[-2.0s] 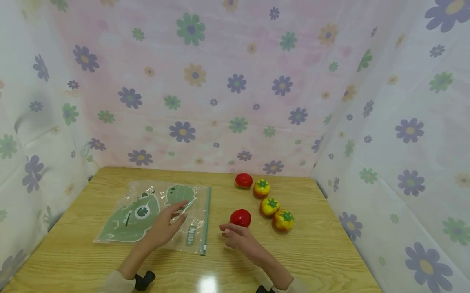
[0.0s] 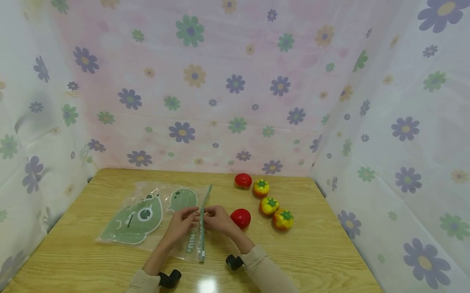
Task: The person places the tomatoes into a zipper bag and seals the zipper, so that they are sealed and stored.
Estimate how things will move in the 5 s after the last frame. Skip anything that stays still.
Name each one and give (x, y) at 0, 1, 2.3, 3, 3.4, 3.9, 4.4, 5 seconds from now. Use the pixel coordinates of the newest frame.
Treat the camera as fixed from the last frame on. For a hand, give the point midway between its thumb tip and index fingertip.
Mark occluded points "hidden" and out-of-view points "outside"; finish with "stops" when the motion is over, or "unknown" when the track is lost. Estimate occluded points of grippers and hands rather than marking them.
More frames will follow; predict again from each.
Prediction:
clear zipper bag with green cartoon print: (159, 219) (156, 223) (156, 221) (156, 224) (160, 212) (172, 207) (172, 209) (163, 219)
left hand: (201, 212) (202, 209) (194, 205) (194, 202) (178, 194) (166, 190) (167, 193) (187, 196)
right hand: (206, 217) (204, 216) (200, 210) (200, 204) (214, 195) (225, 191) (224, 194) (213, 197)

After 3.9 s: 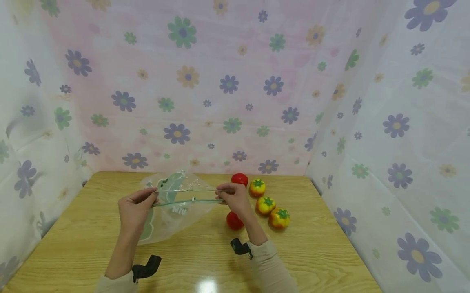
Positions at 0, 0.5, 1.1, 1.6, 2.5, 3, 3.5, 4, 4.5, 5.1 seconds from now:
clear zipper bag with green cartoon print: (167, 208) (167, 210) (159, 220) (159, 219) (161, 219) stops
left hand: (161, 192) (162, 194) (183, 197) (190, 198) (191, 199) (192, 197) (192, 197) (192, 197) stops
right hand: (221, 191) (220, 194) (209, 198) (210, 199) (229, 194) (240, 202) (243, 211) (243, 216) (241, 219) (238, 218)

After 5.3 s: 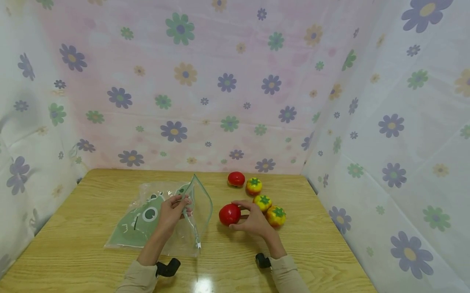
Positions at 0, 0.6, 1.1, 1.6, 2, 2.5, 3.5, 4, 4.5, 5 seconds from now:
red tomato: (230, 214) (228, 213) (225, 210) (216, 211) (212, 204) (204, 204) (207, 210) (206, 216) (203, 219) (201, 220)
right hand: (234, 215) (233, 213) (231, 209) (222, 211) (219, 205) (211, 205) (211, 209) (209, 215) (207, 219) (206, 218)

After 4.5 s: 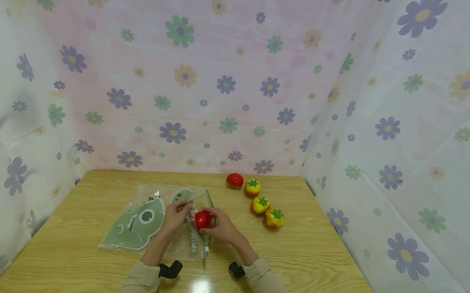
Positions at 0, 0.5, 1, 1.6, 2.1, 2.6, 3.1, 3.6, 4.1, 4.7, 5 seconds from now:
red tomato: (202, 220) (200, 222) (199, 221) (198, 222) (197, 221) (195, 222) (190, 227) stops
right hand: (206, 220) (205, 219) (205, 218) (204, 220) (202, 216) (200, 214) (200, 215) (215, 210) (230, 209) (258, 203) (270, 204)

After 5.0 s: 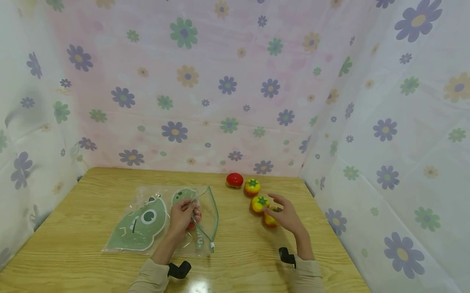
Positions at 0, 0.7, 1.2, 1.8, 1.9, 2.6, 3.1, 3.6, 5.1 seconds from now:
yellow-red tomato with green stem: (272, 217) (272, 217) (270, 217) (271, 216) (270, 217) (265, 228) (258, 232) (247, 234) (224, 232)
right hand: (269, 203) (274, 215) (273, 217) (274, 215) (273, 215) (268, 227) (260, 231) (250, 232) (228, 229)

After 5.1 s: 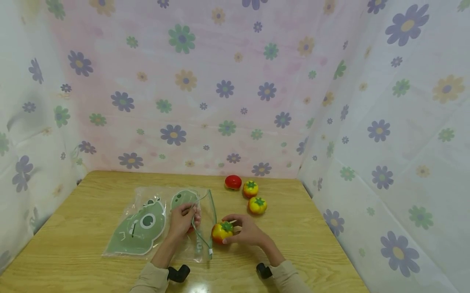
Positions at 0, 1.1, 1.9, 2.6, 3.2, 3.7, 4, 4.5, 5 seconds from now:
yellow-red tomato with green stem: (222, 233) (210, 227) (207, 223) (203, 221) (200, 220) (195, 223) (193, 224) stops
right hand: (227, 231) (214, 227) (210, 222) (207, 219) (203, 216) (199, 216) (200, 216) (210, 212) (220, 207)

